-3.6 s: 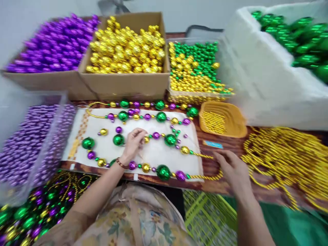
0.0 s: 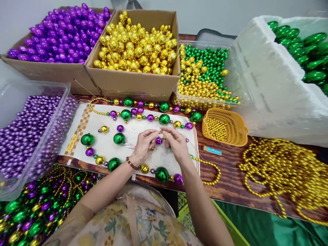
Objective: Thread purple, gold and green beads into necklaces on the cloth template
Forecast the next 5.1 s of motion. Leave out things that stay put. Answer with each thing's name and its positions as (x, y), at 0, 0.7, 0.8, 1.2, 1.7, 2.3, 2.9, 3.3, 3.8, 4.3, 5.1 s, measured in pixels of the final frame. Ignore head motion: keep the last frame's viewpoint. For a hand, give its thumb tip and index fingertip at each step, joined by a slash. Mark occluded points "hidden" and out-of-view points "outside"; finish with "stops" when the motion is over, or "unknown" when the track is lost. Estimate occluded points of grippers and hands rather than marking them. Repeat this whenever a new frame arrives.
thin white thread: (160, 132) (160, 133) (160, 132) (166, 134) (171, 133) (165, 133) (162, 133) (162, 134) (162, 133) (160, 132) (163, 132)
left hand: (161, 132)/(160, 134) (162, 130)/(161, 134) (162, 130)/(161, 135) (170, 136)/(166, 139) (169, 133)/(166, 135) (169, 133)/(163, 137) (162, 136)/(161, 138) (164, 133)/(160, 136) (164, 135)/(161, 139) (163, 136)/(161, 138) (162, 135)/(159, 137)
right hand: (162, 131)/(161, 129) (158, 136)/(158, 138) (159, 137)/(159, 138) (168, 136)/(164, 136) (178, 132)/(177, 134) (166, 136)/(163, 139) (163, 136)/(161, 139) (164, 133)/(163, 136) (163, 132)/(162, 135) (162, 132)/(161, 129) (166, 129)/(165, 129)

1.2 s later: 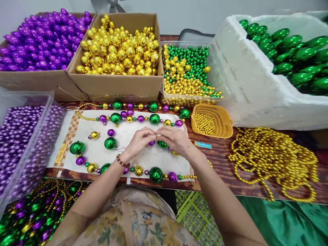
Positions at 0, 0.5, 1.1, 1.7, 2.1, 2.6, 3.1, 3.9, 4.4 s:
left hand: (158, 135)/(156, 139) (157, 133)/(155, 134) (157, 132)/(153, 137) (153, 136)/(151, 139) stops
right hand: (157, 136)/(154, 136) (166, 131)/(166, 133) (156, 135)/(153, 139) (154, 136)/(152, 139) (154, 133)/(153, 136) (153, 132)/(152, 135) (150, 133)/(151, 129) (155, 129)/(154, 129) (153, 134)/(150, 135)

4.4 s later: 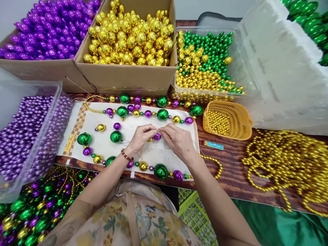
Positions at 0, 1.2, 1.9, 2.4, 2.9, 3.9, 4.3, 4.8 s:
pink thread snips: (138, 154) (138, 154) (138, 154) (138, 154) (138, 154) (162, 143) (173, 137) (163, 135)
thin white thread: (158, 130) (163, 132) (166, 130) (170, 133) (182, 138) (155, 124) (160, 127) (158, 128)
left hand: (159, 131)/(158, 134) (161, 130)/(159, 135) (167, 132)/(164, 132) (167, 134)/(165, 133) (161, 127)/(158, 128) (156, 124)/(154, 125) (158, 128)/(158, 128) (157, 129)/(155, 131)
right hand: (160, 131)/(158, 132) (168, 123)/(169, 126) (170, 124)/(170, 129) (178, 130)/(176, 133) (200, 153)/(196, 151) (142, 149)/(140, 148) (173, 143)/(169, 141) (162, 137)/(158, 136)

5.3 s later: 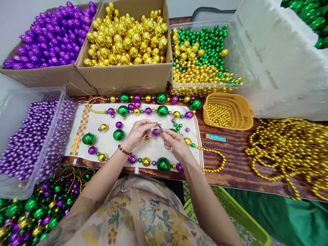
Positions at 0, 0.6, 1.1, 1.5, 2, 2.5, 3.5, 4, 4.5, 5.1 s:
pink thread snips: (160, 128) (140, 106) (98, 98) (98, 99) (182, 104) (196, 128) stops
blue lighter: (216, 137) (216, 137) (216, 137) (216, 137) (216, 137) (202, 135) (167, 131) (154, 126) (154, 124) (152, 127)
left hand: (157, 125)/(155, 126) (144, 125)/(146, 127) (140, 128)/(142, 132) (140, 129)/(145, 134) (148, 131)/(150, 132) (154, 134)/(154, 135) (147, 128)/(148, 127) (143, 126)/(143, 125) (141, 125)/(142, 125) (143, 125)/(143, 127)
right hand: (162, 133)/(159, 133) (142, 110)/(140, 107) (101, 101)/(104, 101) (101, 102)/(104, 101) (182, 111)/(182, 108) (201, 130)/(203, 125) (165, 136)/(166, 134) (147, 128)/(150, 129) (150, 125)/(146, 123) (148, 118)/(152, 132)

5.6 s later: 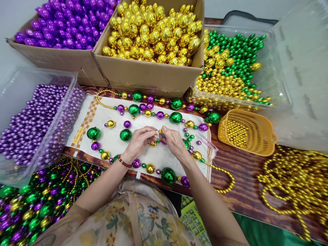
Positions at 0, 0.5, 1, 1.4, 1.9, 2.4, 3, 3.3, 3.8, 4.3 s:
blue lighter: (162, 135) (166, 136) (233, 158) (241, 160) stops
thin white thread: hidden hidden hidden hidden hidden hidden hidden (109, 94) (104, 93) (151, 102)
long beading needle: hidden hidden hidden hidden (208, 143) (222, 149) (95, 129) (84, 134) (81, 135) (98, 138)
left hand: (157, 132)/(156, 133) (158, 132)/(157, 132) (157, 132)/(157, 133) (156, 132)/(156, 132) (149, 136)/(150, 135) (145, 152)/(149, 148) (89, 126)/(92, 128) (84, 135)/(89, 137) (81, 137)/(86, 139) (98, 139)/(102, 138)
right hand: (161, 125)/(161, 139) (167, 128)/(164, 141) (230, 157)/(228, 156) (219, 154)/(216, 153) (210, 149)/(212, 149) (201, 148)/(202, 148) (119, 119)/(115, 118) (116, 97)/(118, 99) (112, 95)/(114, 97) (186, 79)/(194, 81)

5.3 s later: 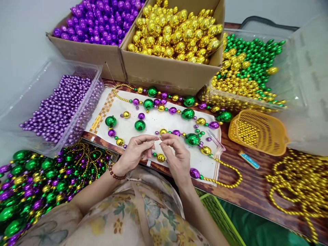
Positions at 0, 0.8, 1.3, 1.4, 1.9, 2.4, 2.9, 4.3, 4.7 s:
thin white thread: (160, 139) (157, 140) (159, 141) (160, 140) (159, 141) (160, 140) (163, 138) (159, 130) (183, 140)
long beading needle: (156, 140) (154, 141) (155, 142) (155, 142) (155, 142) (156, 142) (159, 142) (158, 130) (176, 126)
left hand: (157, 142)/(159, 139) (157, 142)/(159, 142) (157, 144)/(159, 142) (158, 143)/(159, 142) (158, 143)/(160, 142) (158, 144)/(162, 144) (157, 144)/(164, 143) (159, 132)/(160, 130) (141, 125)/(136, 118)
right hand: (162, 143)/(161, 147) (160, 144)/(159, 148) (161, 143)/(159, 147) (162, 144)/(160, 147) (161, 144)/(159, 148) (161, 144)/(159, 146) (167, 135)/(166, 141) (162, 134)/(155, 134) (182, 138)/(180, 137)

